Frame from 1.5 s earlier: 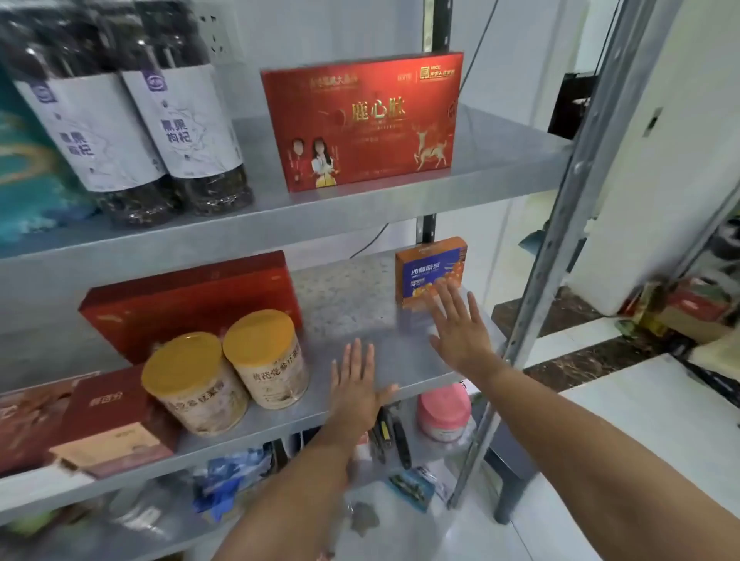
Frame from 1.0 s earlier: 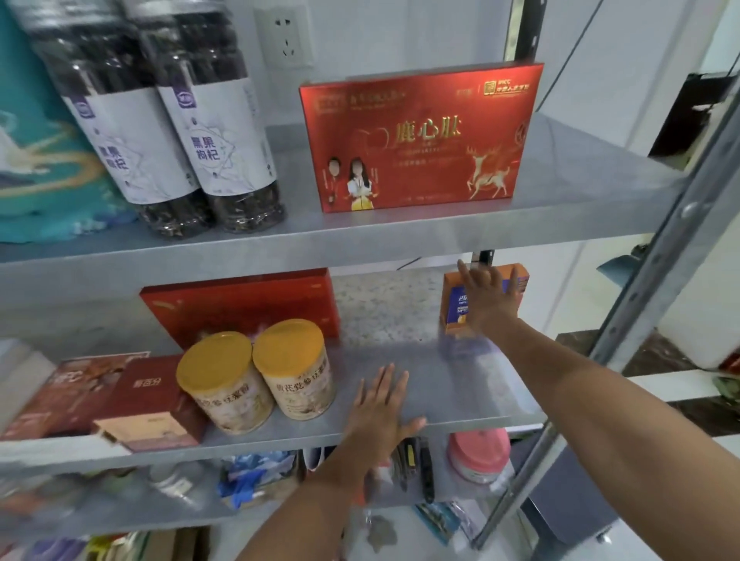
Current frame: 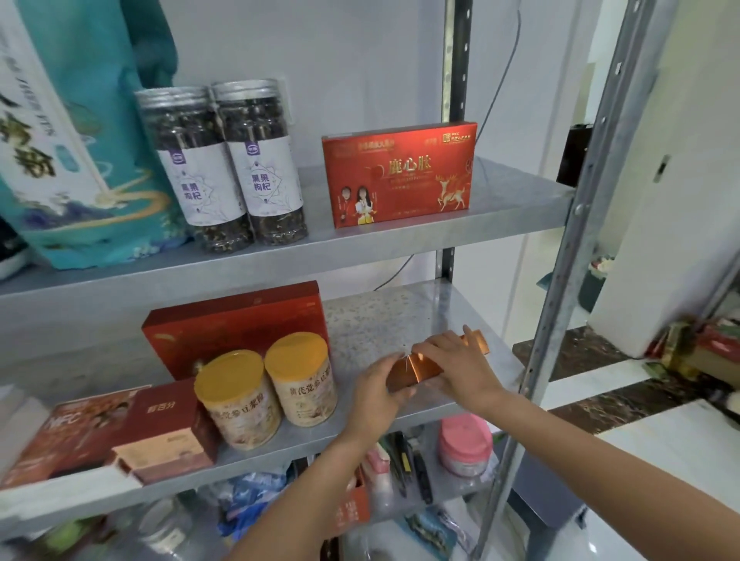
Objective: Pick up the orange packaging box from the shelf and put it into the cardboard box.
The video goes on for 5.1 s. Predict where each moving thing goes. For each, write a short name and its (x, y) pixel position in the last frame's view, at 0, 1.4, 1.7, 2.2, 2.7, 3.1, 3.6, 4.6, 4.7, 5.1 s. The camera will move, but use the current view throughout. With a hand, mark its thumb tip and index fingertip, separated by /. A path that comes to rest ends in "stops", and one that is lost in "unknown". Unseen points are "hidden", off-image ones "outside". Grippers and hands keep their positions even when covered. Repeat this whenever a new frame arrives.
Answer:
orange and blue packaging box: (434, 361) (436, 469) (426, 458) (448, 516) (435, 523) (470, 494) (473, 506) outside outside outside
left hand: (415, 389)/(401, 352) (410, 506)/(430, 429) (428, 537)/(404, 470) outside/(427, 437) (385, 523)/(385, 485) outside/(450, 460) (450, 554)/(452, 500) outside outside outside
right hand: (419, 378)/(412, 350) (454, 438)/(447, 443) (465, 504)/(480, 422) outside/(479, 482) outside/(480, 499) (488, 519)/(508, 492) (529, 518)/(562, 474) outside outside outside

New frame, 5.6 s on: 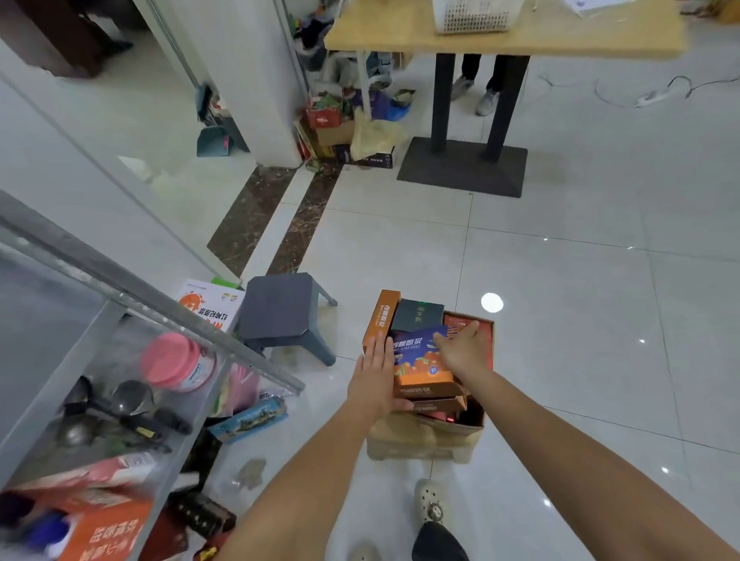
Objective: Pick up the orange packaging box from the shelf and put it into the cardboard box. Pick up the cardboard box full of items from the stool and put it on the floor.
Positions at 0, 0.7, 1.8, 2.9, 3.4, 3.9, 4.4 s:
orange and blue packaging box: (423, 362) (426, 365) (426, 365) (390, 341) (186, 517) outside outside
open cardboard box of packages: (437, 411) (437, 411) (421, 416) (389, 431) outside outside outside
left hand: (415, 399)/(388, 334) (372, 444)/(343, 376) (386, 403)/(367, 368) (358, 424)/(333, 385) outside outside outside
right hand: (436, 330)/(480, 321) (455, 474)/(506, 420) (438, 429)/(470, 393) (414, 440)/(443, 395) outside/(346, 490) outside outside

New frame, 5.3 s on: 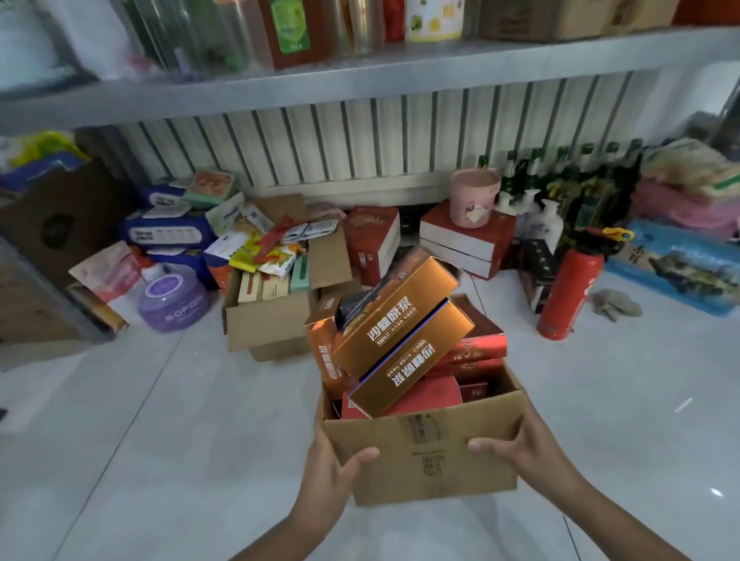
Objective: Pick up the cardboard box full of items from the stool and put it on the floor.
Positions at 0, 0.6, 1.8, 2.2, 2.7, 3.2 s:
orange and blue packaging box: (393, 312) (419, 332) (434, 285) (447, 248) (449, 222) (445, 213)
open cardboard box of packages: (425, 440) (427, 429) (441, 379) (449, 337) (452, 303) (446, 295)
left hand: (384, 450)/(342, 394) (389, 429)/(353, 373) (392, 409)/(384, 346) (407, 360)/(402, 304) (413, 320)/(408, 272) (409, 303)/(404, 261)
right hand: (465, 446)/(493, 361) (462, 456)/(490, 391) (495, 425)/(485, 350) (502, 375)/(488, 308) (498, 337)/(486, 275) (491, 329)/(481, 269)

